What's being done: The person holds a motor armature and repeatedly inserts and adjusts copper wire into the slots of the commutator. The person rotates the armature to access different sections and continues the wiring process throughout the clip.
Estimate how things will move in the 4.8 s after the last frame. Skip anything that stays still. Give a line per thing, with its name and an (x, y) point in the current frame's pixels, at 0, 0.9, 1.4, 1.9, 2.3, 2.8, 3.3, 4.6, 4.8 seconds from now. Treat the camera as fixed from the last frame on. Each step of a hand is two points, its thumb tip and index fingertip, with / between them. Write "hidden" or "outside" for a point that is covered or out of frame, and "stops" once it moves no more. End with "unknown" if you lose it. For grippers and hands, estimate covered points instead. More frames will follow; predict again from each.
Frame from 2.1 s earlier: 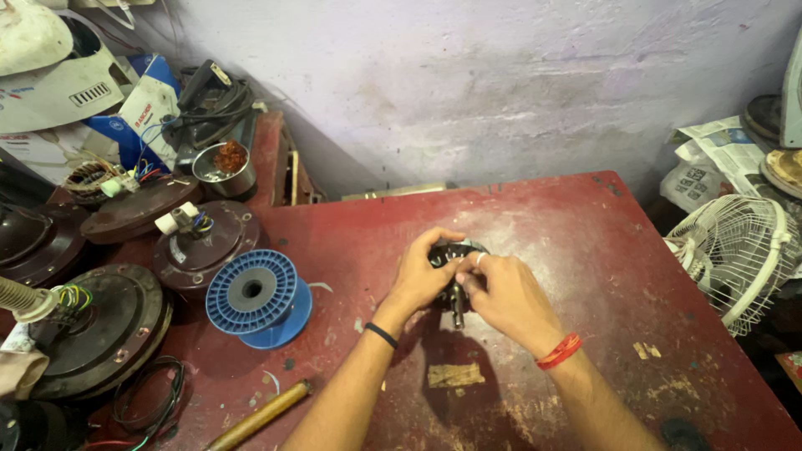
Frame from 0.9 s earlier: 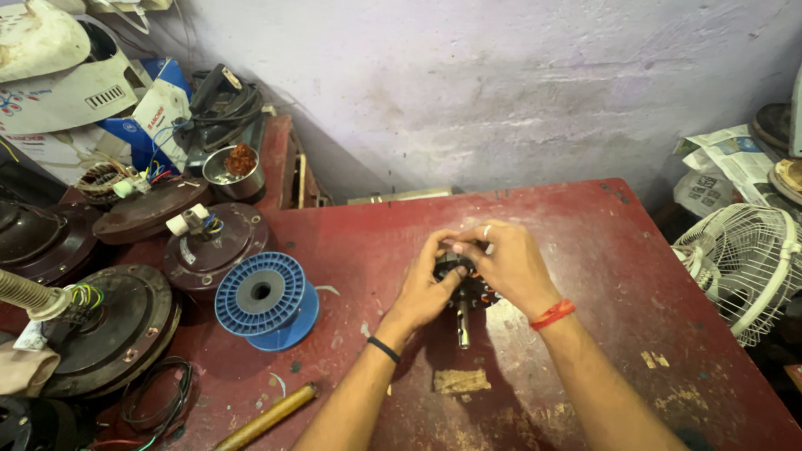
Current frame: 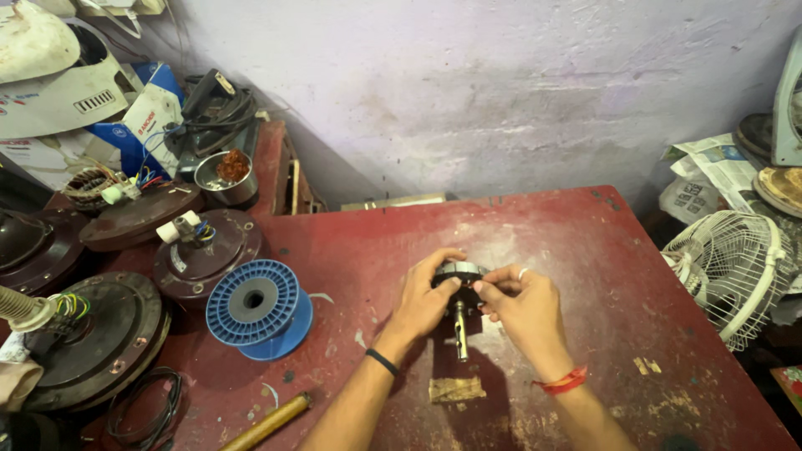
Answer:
thin copper wire: hidden hidden hidden (452, 343) (454, 369) hidden hidden hidden hidden
right hand: (480, 286)/(484, 284) (466, 302)/(466, 300) (463, 330)/(460, 328) (450, 342)/(455, 359) (459, 318)/(474, 330) (468, 329)/(465, 330) (474, 254)/(473, 248) (479, 285)/(479, 293) (480, 284)/(481, 295)

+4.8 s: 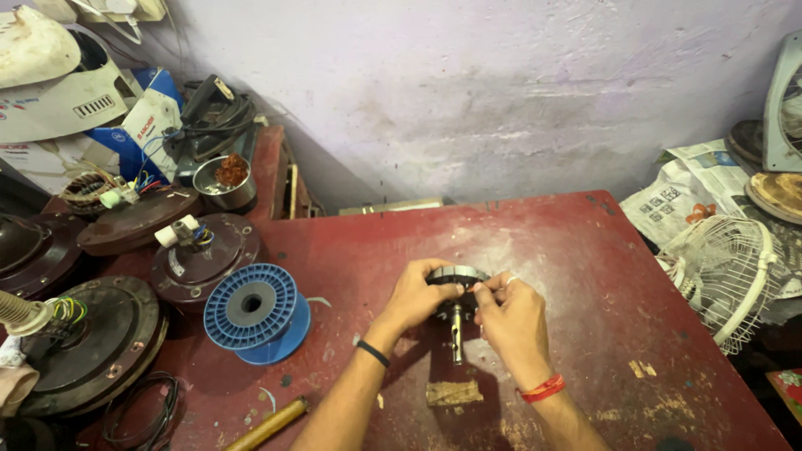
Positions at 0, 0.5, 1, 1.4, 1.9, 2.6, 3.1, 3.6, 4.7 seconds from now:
thin copper wire: hidden (463, 297) (442, 343) (458, 404) (458, 368) (460, 362) (447, 336) hidden hidden
left hand: (458, 291)/(458, 276) (454, 280)/(453, 272) (461, 289)/(460, 267) (454, 286)/(457, 271) (456, 285)/(455, 268) (462, 277)/(453, 265) (463, 279)/(460, 268) (452, 276)/(458, 269) (464, 280)/(469, 253)
right hand: (478, 285)/(479, 295) (466, 307)/(469, 316) (427, 384)/(438, 390) (484, 283)/(493, 257) (466, 285)/(466, 268) (462, 307)/(460, 302) (430, 377)/(433, 383) (468, 295)/(471, 298) (493, 268)/(491, 277)

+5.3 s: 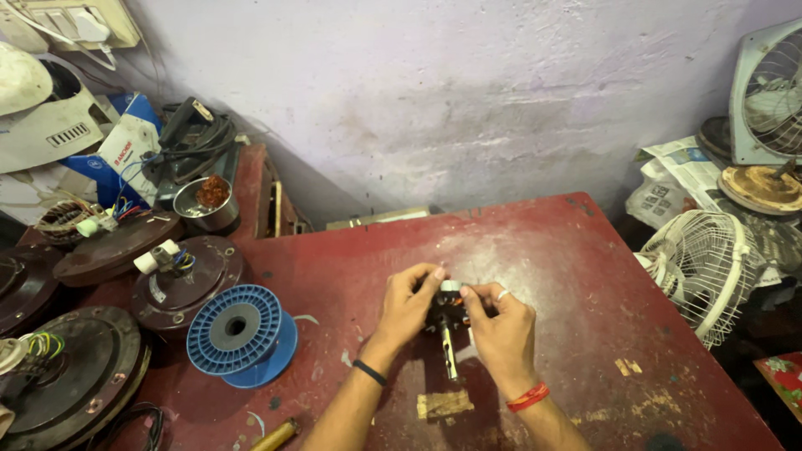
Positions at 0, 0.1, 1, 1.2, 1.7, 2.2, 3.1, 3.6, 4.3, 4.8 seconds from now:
thin copper wire: hidden hidden hidden hidden hidden (444, 310) (451, 309) (454, 314) (424, 339) (430, 324)
left hand: (442, 272)/(445, 276) (444, 268)/(446, 280) (441, 275)/(441, 285) (439, 277)/(441, 283) (431, 270)/(431, 258) (432, 282)/(429, 257) (434, 291)/(431, 271) (442, 294)/(438, 279) (438, 288)/(434, 276) (445, 292)/(437, 275)
right hand: (466, 290)/(468, 290) (464, 290)/(466, 290) (459, 306)/(453, 305) (455, 304)/(452, 308) (460, 307)/(458, 314) (462, 321)/(467, 328) (461, 308)/(460, 303) (465, 321)/(461, 318) (399, 441)/(400, 434) (434, 330)/(434, 327)

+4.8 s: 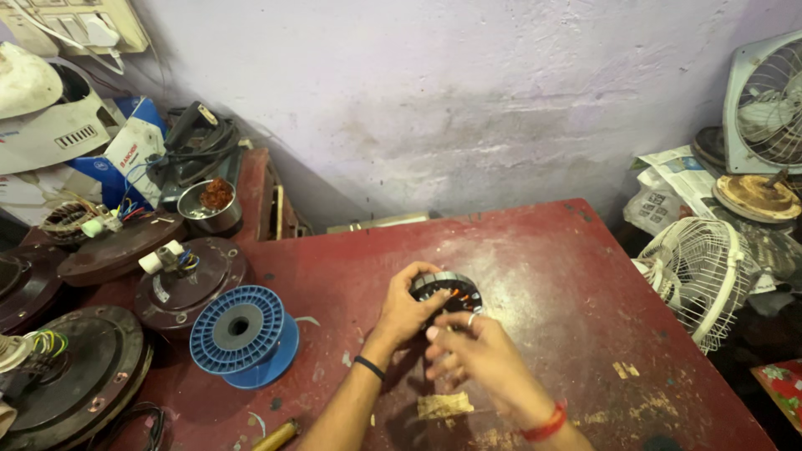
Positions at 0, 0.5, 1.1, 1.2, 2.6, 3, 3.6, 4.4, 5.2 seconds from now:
black motor armature with metal shaft: (445, 301) (447, 302) (452, 297) (447, 303) (446, 313) (450, 316) (442, 306) (438, 303) (430, 304)
thin copper wire: (434, 326) (435, 368) (446, 340) (454, 305) hidden hidden (452, 312) (460, 323) (458, 298)
left hand: (448, 294)/(441, 277) (441, 292)/(440, 286) (454, 300)/(445, 270) (450, 301)/(445, 273) (450, 309)/(451, 287) (451, 314)/(449, 299) (428, 293)/(430, 290) (437, 291)/(432, 290) (429, 304)/(413, 277)
right hand: (438, 331)/(437, 328) (453, 308)/(453, 314) (450, 336)/(451, 341) (458, 307)/(458, 308) (469, 318)/(469, 316) (468, 317)/(468, 320) (465, 326)/(465, 331) (472, 331)/(472, 335) (474, 302)/(479, 289)

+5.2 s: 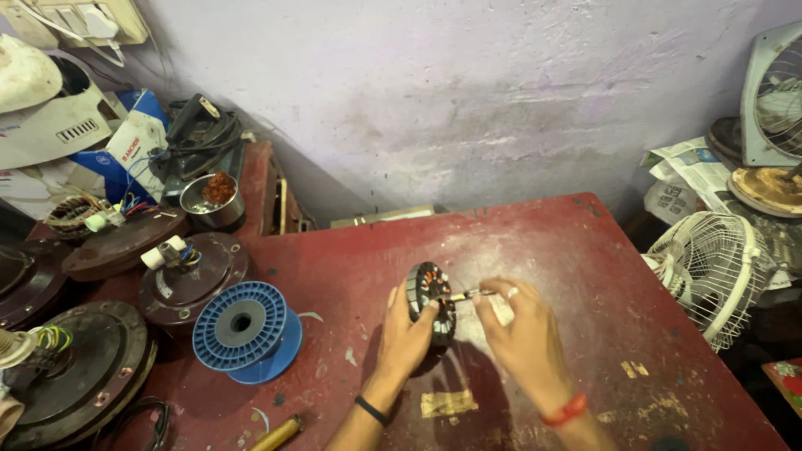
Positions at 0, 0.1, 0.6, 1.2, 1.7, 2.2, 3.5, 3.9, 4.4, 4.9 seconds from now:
black motor armature with metal shaft: (432, 302) (435, 303) (468, 307) (458, 314) (458, 319) (457, 321) (454, 324) (451, 313) (455, 305) (461, 309)
thin copper wire: (461, 297) hidden hidden hidden (489, 370) (490, 369) (481, 359) (471, 380) (464, 348) (440, 369)
left hand: (432, 302)/(415, 275) (437, 312)/(425, 284) (448, 284)/(452, 275) (444, 303)/(455, 269) (446, 315)/(453, 274) (444, 316)/(453, 276) (447, 308)/(438, 286) (445, 318)/(446, 288) (452, 295)/(448, 273) (464, 299)/(461, 277)
right hand: (478, 301)/(482, 287) (468, 288)/(468, 272) (488, 297)/(474, 283) (470, 299)/(456, 286) (472, 306)/(459, 294) (470, 314)/(451, 298) (470, 317)/(461, 304) (463, 327)/(469, 301) (470, 339)/(465, 335) (428, 432)/(425, 430)

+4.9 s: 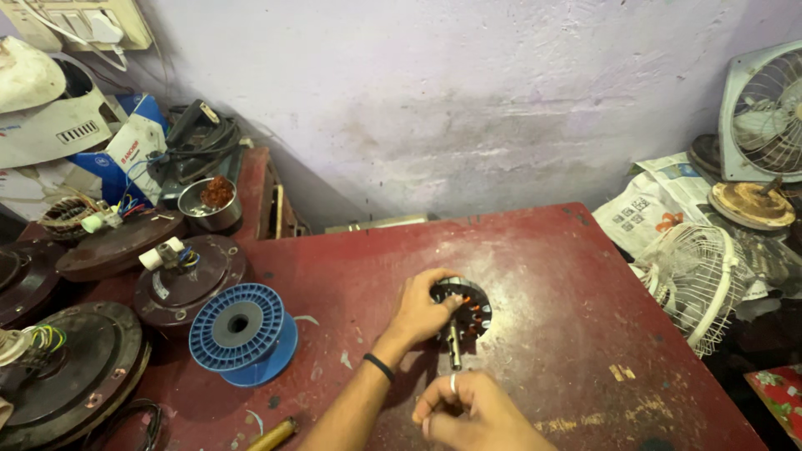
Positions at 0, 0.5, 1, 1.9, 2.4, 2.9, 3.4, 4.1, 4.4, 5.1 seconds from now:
thin copper wire: (437, 365) (456, 420) hidden hidden (465, 308) (458, 335) (449, 345) (444, 375) (449, 382) (447, 353)
left hand: (460, 299)/(457, 277) (447, 300)/(457, 283) (456, 308)/(452, 278) (457, 307)/(461, 285) (445, 306)/(455, 285) (445, 305)/(443, 290) (449, 304)/(451, 281) (458, 307)/(454, 285) (455, 306)/(453, 290) (462, 309)/(458, 289)
right hand: (426, 425)/(422, 423) (449, 321)/(462, 330) (459, 331)/(458, 329) (479, 287)/(479, 282) (474, 312)/(475, 314) (465, 340)/(465, 341) (460, 372)/(459, 375) (443, 356)/(448, 369) (450, 329)/(467, 331) (439, 394)/(440, 393)

